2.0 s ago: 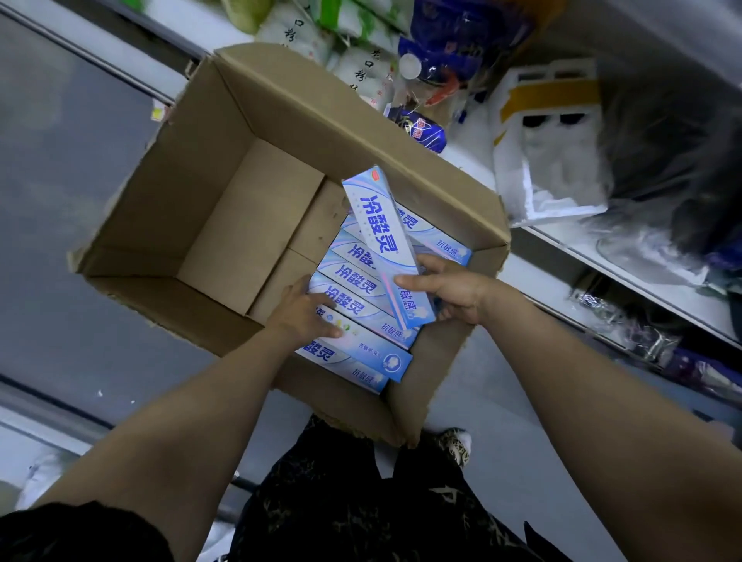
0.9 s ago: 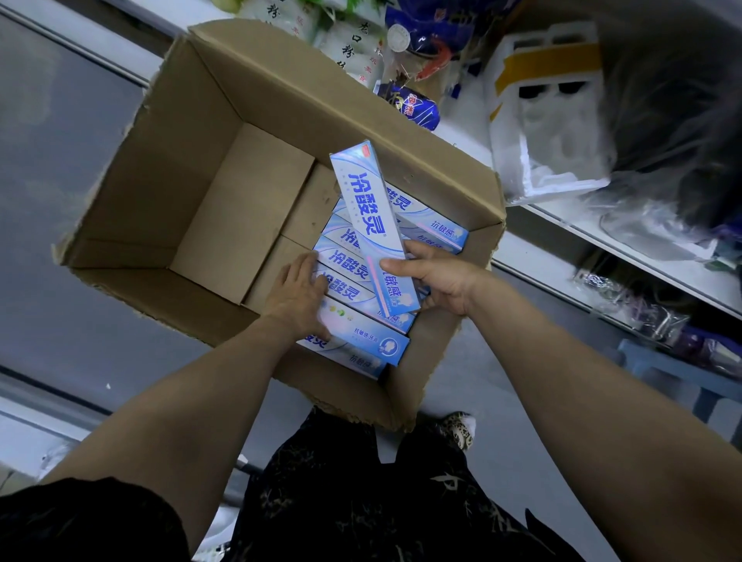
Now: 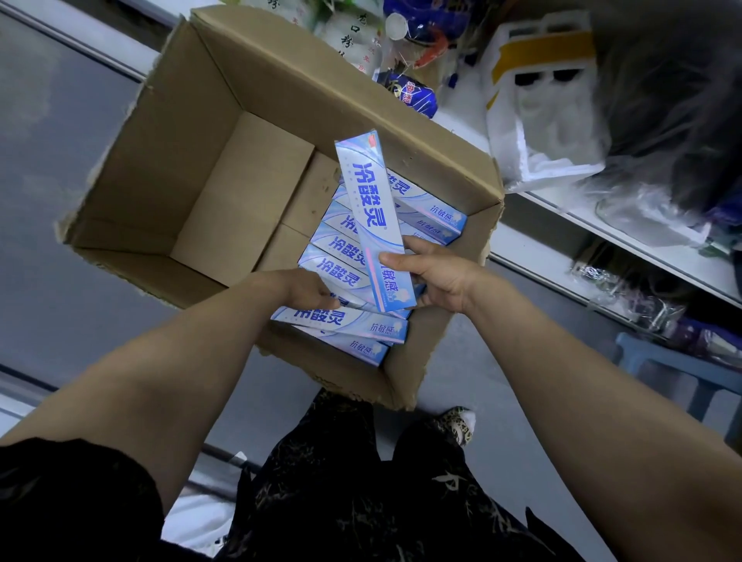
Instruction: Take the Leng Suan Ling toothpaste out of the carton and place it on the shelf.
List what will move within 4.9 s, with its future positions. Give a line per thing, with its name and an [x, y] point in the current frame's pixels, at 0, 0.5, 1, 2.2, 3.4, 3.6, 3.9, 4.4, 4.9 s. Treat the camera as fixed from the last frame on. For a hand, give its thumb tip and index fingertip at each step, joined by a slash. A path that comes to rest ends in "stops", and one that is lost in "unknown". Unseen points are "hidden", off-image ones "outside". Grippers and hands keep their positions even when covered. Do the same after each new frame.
blue-white Leng Suan Ling toothpaste box: [376, 221] [376, 217] [397, 197] hidden hidden hidden hidden hidden hidden
left hand: [342, 301]/[324, 307] [342, 347]/[327, 307] [330, 324]/[322, 288] unknown

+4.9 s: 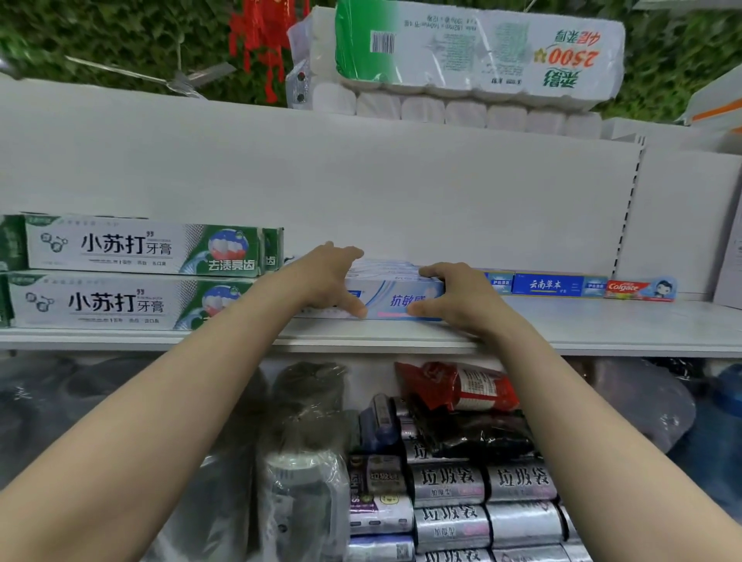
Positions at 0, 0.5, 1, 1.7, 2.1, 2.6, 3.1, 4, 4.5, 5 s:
left hand: [364, 314]/[359, 249] [362, 308]/[339, 251] [219, 529]/[181, 410] unknown
right hand: [410, 307]/[422, 269] [422, 312]/[437, 263] [345, 505]/[337, 392] outside outside outside outside outside outside outside

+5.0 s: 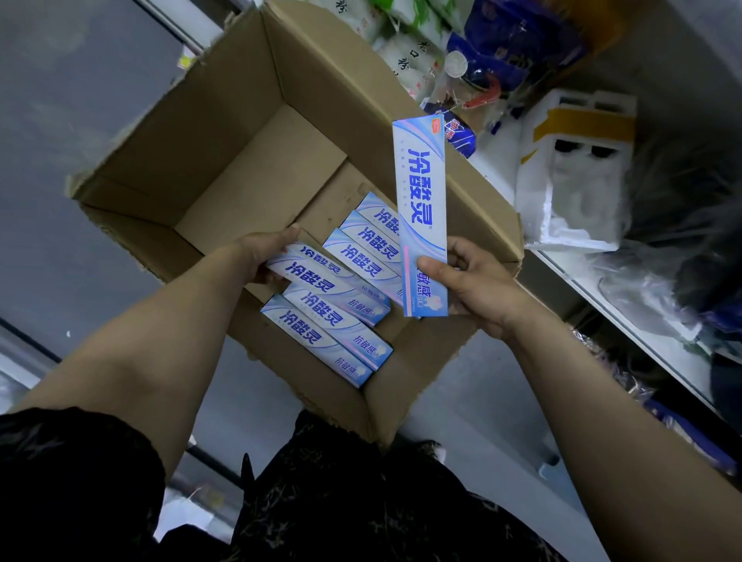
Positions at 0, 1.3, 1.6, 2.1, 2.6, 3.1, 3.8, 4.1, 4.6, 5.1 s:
blue-white Leng Suan Ling toothpaste box: [422, 216] [506, 231] outside hidden hidden hidden hidden hidden hidden hidden
blue-white Leng Suan Ling toothpaste box: [329, 284] [337, 286] [597, 394] hidden hidden hidden hidden hidden hidden hidden
left hand: [305, 228]/[291, 254] [347, 303]/[290, 294] [617, 431]/[490, 372] unknown
right hand: [417, 260]/[421, 250] [496, 316]/[486, 289] outside unknown

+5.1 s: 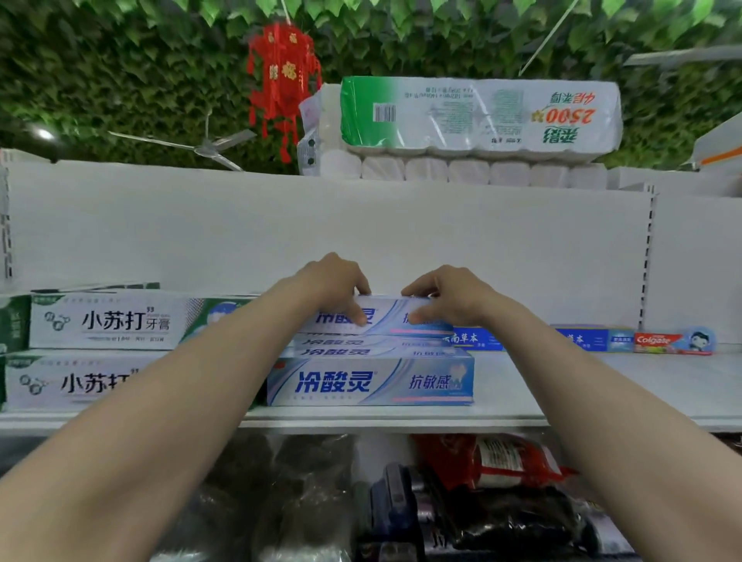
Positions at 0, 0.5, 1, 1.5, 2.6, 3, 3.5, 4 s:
left hand: [368, 324]/[367, 291] [386, 308]/[373, 256] [324, 453]/[276, 374] outside outside unknown
right hand: [410, 319]/[403, 294] [432, 301]/[427, 249] [442, 427]/[415, 330] outside/[204, 508] outside outside outside outside

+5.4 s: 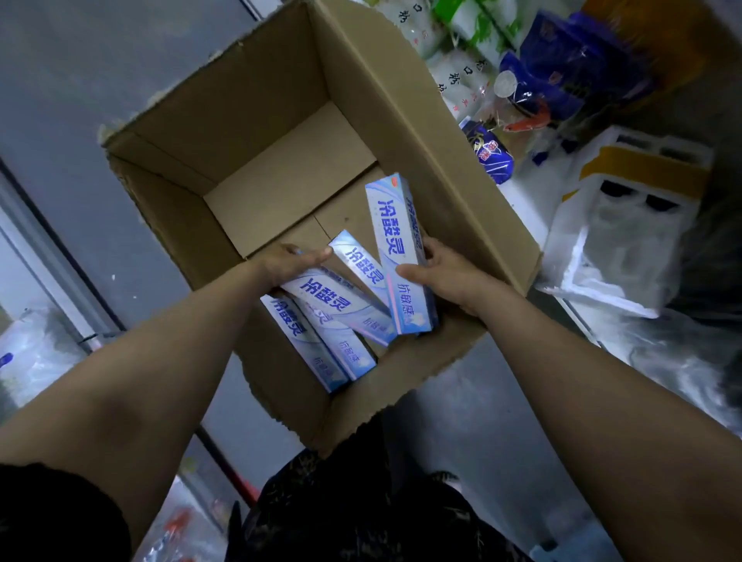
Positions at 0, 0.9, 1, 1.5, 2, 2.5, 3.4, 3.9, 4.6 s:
blue-white Leng Suan Ling toothpaste box: [401, 254] [410, 231] [419, 229] outside hidden hidden hidden hidden hidden
blue-white Leng Suan Ling toothpaste box: [339, 301] [331, 324] [327, 328] [424, 483] hidden hidden hidden hidden hidden
left hand: [333, 251]/[315, 269] [317, 325]/[302, 323] [307, 331]/[292, 327] outside/[423, 475] unknown
right hand: [394, 273]/[402, 251] [387, 292]/[394, 261] [393, 296]/[401, 263] outside unknown

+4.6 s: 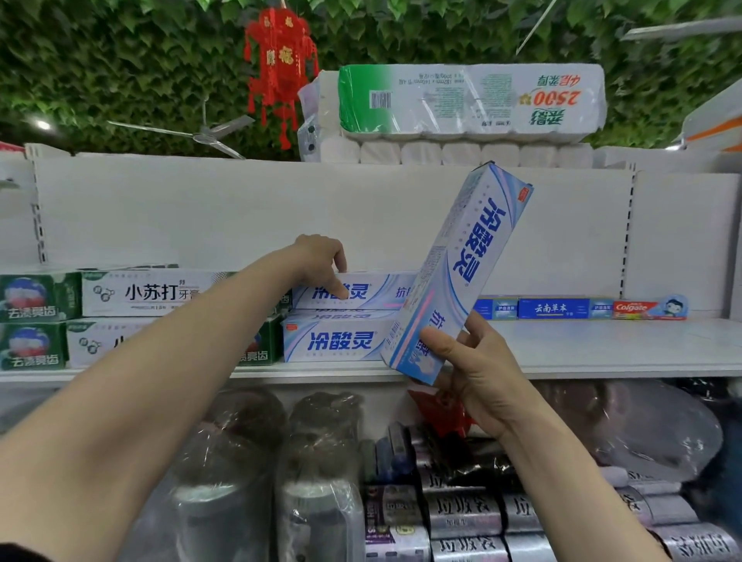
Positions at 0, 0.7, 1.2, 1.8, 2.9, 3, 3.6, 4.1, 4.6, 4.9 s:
blue-white Leng Suan Ling toothpaste box: [459, 272] [385, 263] [372, 294] [369, 289] [358, 283] [358, 283] [358, 283] [358, 283] hidden hidden
left hand: [350, 295]/[343, 267] [370, 219]/[368, 174] [360, 303]/[357, 267] [357, 298]/[349, 273] [359, 339]/[332, 286] [344, 369]/[318, 308] outside outside outside outside
right hand: [425, 335]/[428, 303] [420, 289]/[428, 264] [409, 294]/[407, 264] [396, 300]/[401, 272] [432, 332]/[428, 273] [432, 355]/[424, 291] outside/[202, 493] outside outside outside

